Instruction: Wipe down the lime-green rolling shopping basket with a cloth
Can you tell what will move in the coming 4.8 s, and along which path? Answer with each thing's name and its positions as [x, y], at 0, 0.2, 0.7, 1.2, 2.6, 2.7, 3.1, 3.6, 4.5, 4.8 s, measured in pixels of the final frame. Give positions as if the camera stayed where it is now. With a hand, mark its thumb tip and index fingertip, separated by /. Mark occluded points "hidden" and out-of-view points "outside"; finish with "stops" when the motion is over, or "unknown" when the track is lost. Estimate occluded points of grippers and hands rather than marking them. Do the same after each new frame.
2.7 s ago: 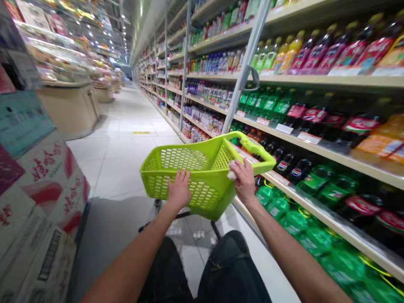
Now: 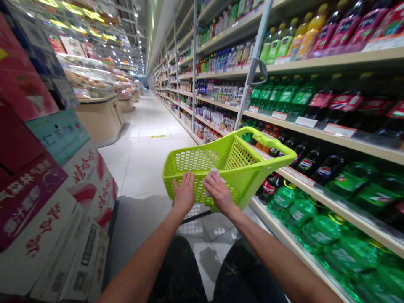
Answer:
small white cloth: [211, 180] [220, 192] [229, 193] [240, 195] [274, 160] [250, 167] [257, 158] [252, 171] [200, 175] [196, 176]
left hand: [190, 192]/[195, 175] [191, 193]/[197, 176] [198, 191]/[204, 174] [204, 193]/[209, 175] [205, 196]/[210, 176] [205, 196]/[209, 176] [207, 193]/[209, 175] [257, 169]/[254, 165] [202, 179]/[204, 172] [195, 180]/[199, 173]
right hand: [212, 191]/[204, 187] [219, 199]/[211, 197] [227, 200]/[220, 197] [241, 197]/[233, 192] [269, 169]/[262, 162] [248, 176]/[239, 171] [252, 167]/[246, 159] [260, 167]/[258, 150] [257, 169]/[253, 163] [257, 169]/[254, 165]

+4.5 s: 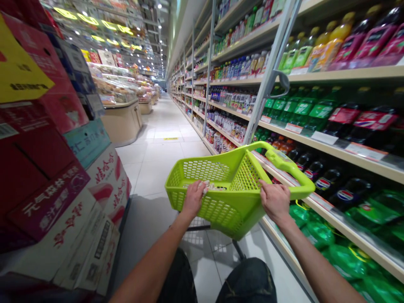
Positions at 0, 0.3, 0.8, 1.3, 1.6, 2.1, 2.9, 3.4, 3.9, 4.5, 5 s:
small white cloth: [203, 188] [199, 188] [187, 188] [179, 186] [183, 189] [208, 189] [220, 190] [226, 191] [226, 192] [222, 193] [221, 192]
left hand: [204, 192]/[207, 185] [198, 192]/[203, 185] [186, 192]/[191, 185] [173, 191]/[178, 181] [177, 193]/[182, 184] [201, 193]/[206, 185] [215, 193]/[219, 184] [222, 194]/[225, 185] [222, 196]/[226, 186] [217, 196]/[221, 187] [215, 195]/[219, 187]
right hand: [261, 188]/[258, 181] [262, 189]/[259, 184] [263, 189]/[261, 185] [262, 188]/[259, 185] [265, 188]/[262, 185] [258, 189]/[256, 185] [255, 187]/[253, 184] [255, 188]/[253, 183] [250, 189]/[246, 185] [240, 191]/[237, 186] [241, 190]/[239, 185]

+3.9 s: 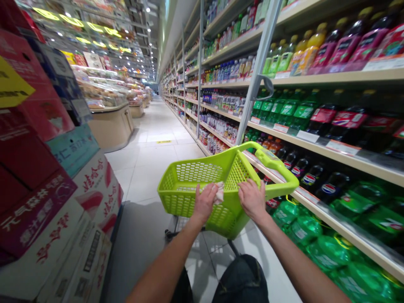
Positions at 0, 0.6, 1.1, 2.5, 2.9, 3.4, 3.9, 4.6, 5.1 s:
small white cloth: [218, 193] [215, 193] [214, 193] [190, 188] [177, 191] [181, 192] [182, 193] [182, 195] [197, 190]
left hand: [215, 196]/[219, 187] [210, 197]/[214, 188] [208, 196]/[212, 188] [187, 193]/[191, 184] [176, 193]/[179, 185] [179, 195]/[183, 186] [180, 197]/[185, 188] [178, 199]/[182, 189] [191, 195]/[196, 183]
right hand: [241, 188]/[238, 184] [232, 191]/[229, 186] [233, 190]/[231, 185] [225, 195]/[222, 184] [228, 196]/[224, 185] [232, 196]/[228, 185] [235, 196]/[231, 184] [233, 197]/[232, 183] [224, 196]/[223, 182]

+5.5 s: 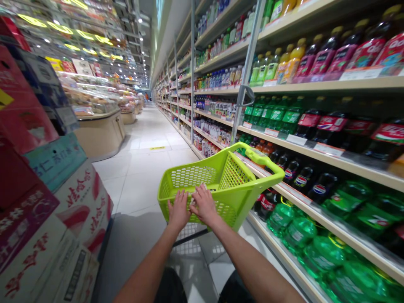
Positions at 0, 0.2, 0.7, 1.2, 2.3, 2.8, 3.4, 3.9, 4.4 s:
small white cloth: [194, 202] [192, 195] [259, 180] [263, 175] [232, 187] [236, 185] [213, 189] [217, 205] [212, 226]
left hand: [188, 207]/[189, 192] [183, 209]/[186, 194] [186, 209]/[187, 193] [189, 211]/[190, 193] [192, 213]/[195, 194] [185, 212]/[187, 195] [180, 223]/[183, 204] [183, 220]/[192, 207] [189, 216]/[197, 204]
right hand: [192, 205]/[190, 195] [189, 200]/[186, 196] [259, 183]/[252, 175] [264, 180]/[257, 173] [238, 193]/[229, 190] [239, 192]/[229, 185] [215, 198]/[207, 191] [217, 214]/[208, 203] [216, 238]/[208, 230]

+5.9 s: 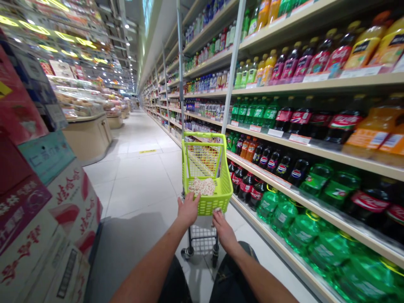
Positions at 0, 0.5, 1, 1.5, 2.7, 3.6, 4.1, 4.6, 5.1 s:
small white cloth: [216, 215] [223, 209] [220, 225] [206, 224] [198, 196] [213, 195] [220, 194] [219, 197] [216, 197]
left hand: [193, 204]/[199, 195] [193, 207]/[199, 196] [191, 209]/[198, 196] [189, 207]/[196, 194] [189, 203]/[195, 192] [192, 207]/[197, 196] [190, 212]/[197, 197] [190, 214]/[198, 198] [191, 215]/[199, 199]
right hand: [217, 220]/[210, 213] [226, 225]/[219, 210] [224, 230]/[215, 218] [213, 231]/[203, 218] [202, 202]/[198, 200] [221, 202]/[213, 194] [224, 204]/[216, 194] [223, 207]/[216, 195] [220, 208]/[212, 196]

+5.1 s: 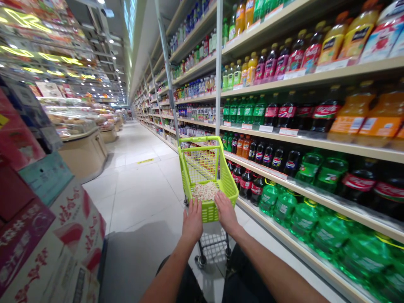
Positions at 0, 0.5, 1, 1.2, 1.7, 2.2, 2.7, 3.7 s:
small white cloth: [217, 198] [219, 197] [213, 200] [222, 199] [223, 197] [228, 195] [234, 195] [238, 195]
right hand: [222, 207]/[213, 197] [222, 207]/[215, 197] [216, 210]/[208, 200] [227, 207]/[218, 197] [227, 206]/[219, 195] [232, 205]/[224, 194] [235, 204]/[227, 193] [241, 205]/[235, 193]

